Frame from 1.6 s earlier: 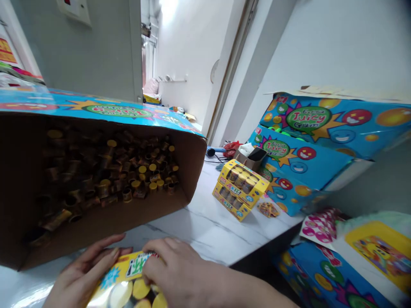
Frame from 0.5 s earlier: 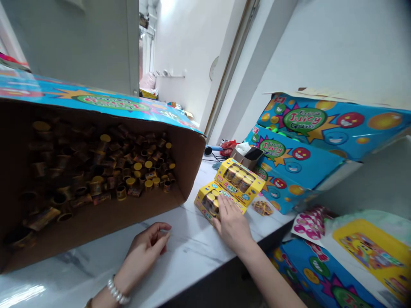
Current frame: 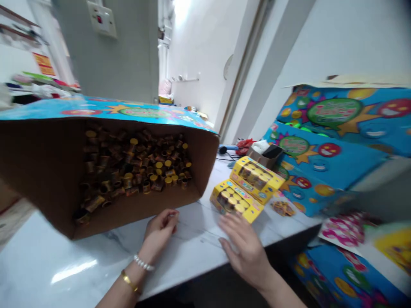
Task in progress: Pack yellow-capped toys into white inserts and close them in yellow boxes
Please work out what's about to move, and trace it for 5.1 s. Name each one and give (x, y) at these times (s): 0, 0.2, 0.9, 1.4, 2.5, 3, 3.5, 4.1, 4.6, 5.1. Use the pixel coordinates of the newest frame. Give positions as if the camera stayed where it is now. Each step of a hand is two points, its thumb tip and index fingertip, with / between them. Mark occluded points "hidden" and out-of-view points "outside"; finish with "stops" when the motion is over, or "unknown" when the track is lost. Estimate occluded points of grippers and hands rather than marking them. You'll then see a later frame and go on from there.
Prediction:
foldable yellow window box with white flaps: (393, 255) (393, 255) (393, 255) (393, 255) outside outside hidden outside outside outside
left hand: (175, 215)/(176, 217) (180, 220)/(181, 223) (177, 220)/(174, 236) (175, 218)/(177, 241) (189, 258)/(180, 251) (189, 259)/(182, 252) (187, 257)/(181, 249) outside/(144, 302) outside outside
right hand: (225, 234)/(219, 220) (241, 245)/(235, 243) (217, 288)/(205, 258) (212, 279)/(203, 253) outside outside unknown

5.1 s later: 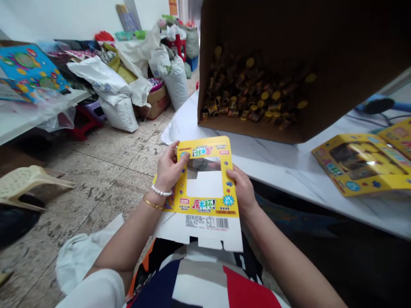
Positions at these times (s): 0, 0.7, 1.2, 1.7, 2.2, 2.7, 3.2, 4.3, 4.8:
foldable yellow window box with white flaps: (202, 192) (164, 279) (200, 282) (228, 290) (205, 216) hidden (203, 219) (199, 197) (192, 181)
right hand: (227, 169)/(216, 164) (222, 223)/(217, 208) (211, 204)/(215, 189) (245, 187)/(240, 175) (226, 182)/(220, 186) (192, 152)/(190, 157) (223, 213)/(223, 211) (223, 223)/(226, 189) (214, 187)/(214, 178)

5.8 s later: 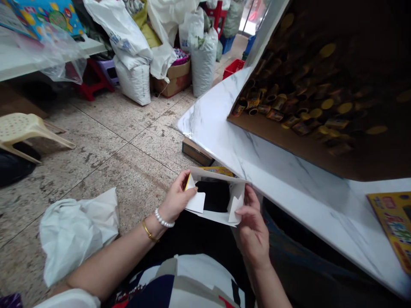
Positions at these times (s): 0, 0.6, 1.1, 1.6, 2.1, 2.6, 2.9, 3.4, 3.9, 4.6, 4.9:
foldable yellow window box with white flaps: (215, 196) (210, 194) (211, 191) (213, 195) (215, 201) (212, 208) (210, 206) (210, 213) (210, 210) stops
left hand: (201, 188)/(196, 173) (194, 190)/(186, 168) (187, 188)/(174, 165) (197, 178)/(196, 183) (204, 188)/(200, 176) (202, 217)/(216, 203) (206, 230)/(205, 212) (197, 237)/(193, 216) (200, 226)/(185, 174) (194, 209)/(189, 175) (199, 208)/(192, 174)
right hand: (241, 224)/(238, 212) (225, 214)/(228, 211) (228, 207)/(230, 211) (228, 213)/(230, 216) (247, 212)/(241, 216) (232, 205)/(240, 203) (238, 186)/(258, 207) (210, 190)/(202, 181) (214, 187)/(213, 177) (213, 185)/(213, 175) (236, 222)/(225, 184)

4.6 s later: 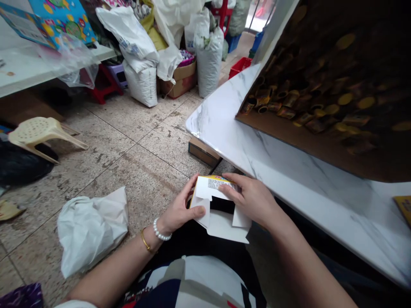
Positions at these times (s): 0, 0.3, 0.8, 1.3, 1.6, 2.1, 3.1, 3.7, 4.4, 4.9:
foldable yellow window box with white flaps: (220, 208) (223, 209) (227, 209) (224, 206) (229, 202) (233, 206) (223, 206) (219, 205) (224, 206) (223, 200)
left hand: (205, 208)/(198, 174) (209, 207)/(201, 174) (212, 203)/(203, 172) unknown
right hand: (223, 184)/(222, 175) (249, 222)/(236, 183) (240, 205)/(239, 185) (230, 225)/(257, 181) (245, 214)/(260, 184) (296, 211)/(264, 189) (241, 201)/(243, 178) (231, 197)/(237, 181) (257, 224)/(258, 187) (241, 220)/(241, 224)

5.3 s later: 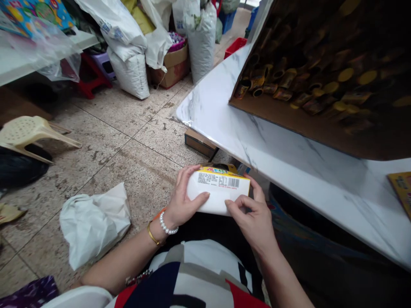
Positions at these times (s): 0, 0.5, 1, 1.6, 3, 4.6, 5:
foldable yellow window box with white flaps: (218, 191) (219, 187) (221, 187) (224, 189) (263, 167) (247, 130) (241, 123)
right hand: (229, 200)/(235, 213) (214, 212)/(214, 192) (214, 210)/(216, 194) (235, 193)/(259, 180) (345, 236)/(315, 159) (268, 166)/(304, 122) (313, 96)/(315, 96)

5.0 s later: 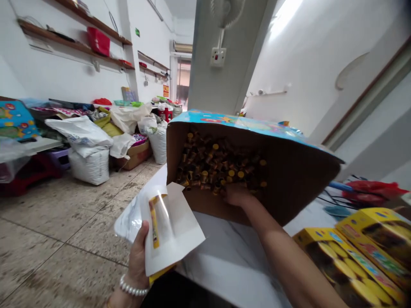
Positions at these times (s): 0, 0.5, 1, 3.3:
foldable yellow window box with white flaps: (170, 231) (174, 217) (176, 224) (180, 221)
left hand: (147, 218)/(166, 216) (154, 214)/(164, 206) (159, 220)/(164, 211) (167, 227)/(173, 209)
right hand: (220, 190)/(223, 188) (213, 197)/(209, 192) (214, 186)/(211, 187) (177, 226)/(173, 219)

